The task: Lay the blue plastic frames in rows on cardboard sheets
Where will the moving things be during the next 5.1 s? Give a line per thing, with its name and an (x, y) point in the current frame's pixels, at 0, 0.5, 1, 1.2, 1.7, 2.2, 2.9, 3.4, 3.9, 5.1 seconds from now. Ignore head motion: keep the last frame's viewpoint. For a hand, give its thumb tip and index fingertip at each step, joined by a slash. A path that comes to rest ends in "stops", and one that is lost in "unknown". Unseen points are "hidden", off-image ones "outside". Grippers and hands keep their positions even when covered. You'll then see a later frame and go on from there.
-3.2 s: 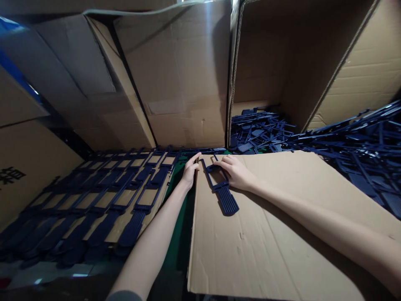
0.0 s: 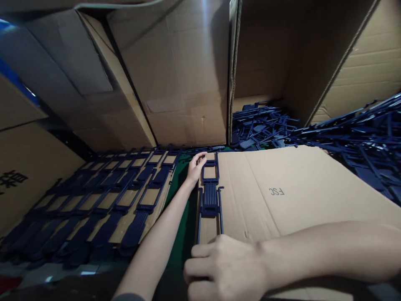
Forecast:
blue plastic frame: (210, 230) (209, 230) (208, 233) (208, 231) (208, 222) (210, 218) stops
blue plastic frame: hidden hidden hidden hidden hidden hidden (264, 137) (256, 137) (254, 154) (241, 170)
right hand: outside/(196, 295) outside (200, 221)/(197, 189) (201, 217)/(197, 188) (203, 209)/(196, 184) (230, 148)/(226, 144) (264, 142)/(257, 139) (253, 132)/(252, 131) (241, 153)/(237, 152) (242, 159)/(236, 153)

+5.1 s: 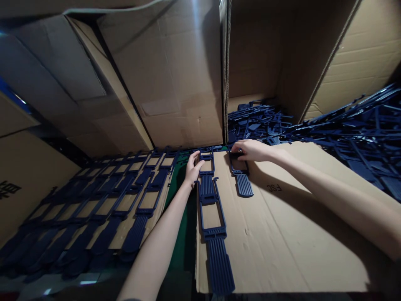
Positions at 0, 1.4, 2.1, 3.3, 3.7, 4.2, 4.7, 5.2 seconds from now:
blue plastic frame: (239, 169) (227, 172) (228, 173) (231, 169) stops
blue plastic frame: hidden hidden hidden hidden (266, 144) (277, 133) (272, 143) (259, 166)
right hand: (239, 158)/(233, 152) (219, 179)/(217, 180) (219, 180)/(218, 181) (249, 141)/(245, 142) (268, 144)/(263, 146) (276, 126)/(269, 131) (266, 131)/(251, 135) (262, 150)/(258, 151)

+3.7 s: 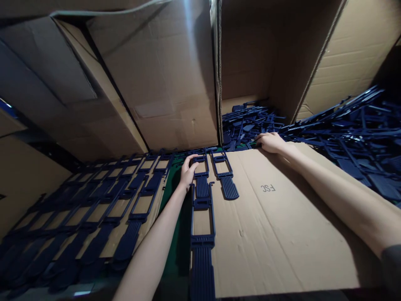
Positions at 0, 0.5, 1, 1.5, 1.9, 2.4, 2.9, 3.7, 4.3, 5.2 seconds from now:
blue plastic frame: (260, 145) (270, 134) (265, 144) (254, 167) (255, 167) (241, 215) (241, 221) stops
right hand: (262, 145)/(257, 147) (268, 127)/(262, 132) (258, 132)/(244, 136) (256, 151)/(252, 152) (250, 157)/(247, 154) (236, 200)/(235, 195) (229, 189)/(230, 193) (224, 174)/(219, 174) (229, 185)/(232, 183) (240, 184)/(243, 183)

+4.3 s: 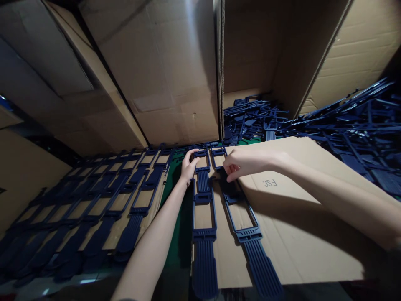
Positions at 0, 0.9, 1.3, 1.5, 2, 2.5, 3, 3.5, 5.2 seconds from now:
blue plastic frame: (241, 217) (241, 218) (240, 218) (238, 218) (232, 219) (232, 215) stops
right hand: (230, 180)/(233, 177) (241, 179)/(244, 178) (238, 178)/(239, 178) (239, 178)/(242, 179) (241, 178)/(245, 179) (234, 173)/(233, 174) (219, 187)/(210, 194) (221, 180)/(212, 192) (238, 137)/(240, 136)

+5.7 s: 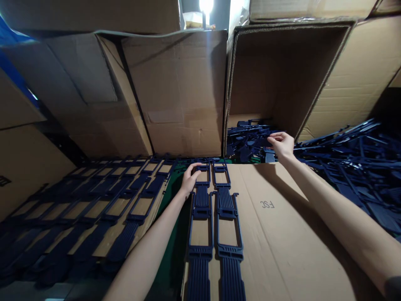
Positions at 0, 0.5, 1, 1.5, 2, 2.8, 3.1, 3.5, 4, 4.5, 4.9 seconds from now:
blue plastic frame: (263, 142) (266, 141) (270, 139) (280, 178) (279, 185) (253, 182) (247, 180) (245, 181) (242, 182) stops

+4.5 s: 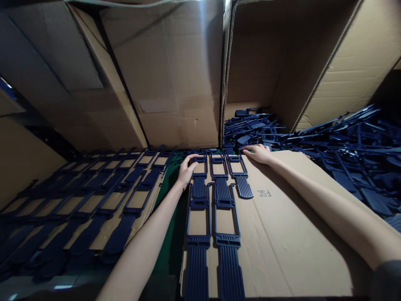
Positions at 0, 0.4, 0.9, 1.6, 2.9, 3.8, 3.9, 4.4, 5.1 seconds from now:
blue plastic frame: hidden hidden hidden (248, 145) (256, 136) (273, 170) (267, 184) (264, 203) (265, 215)
right hand: (244, 150)/(242, 150) (247, 148)/(246, 148) (245, 151)/(243, 150) (254, 150)/(252, 147) (256, 140)/(259, 136) (274, 138)/(261, 144) (265, 155)/(256, 167) (255, 172)/(248, 175) (256, 183)/(271, 198)

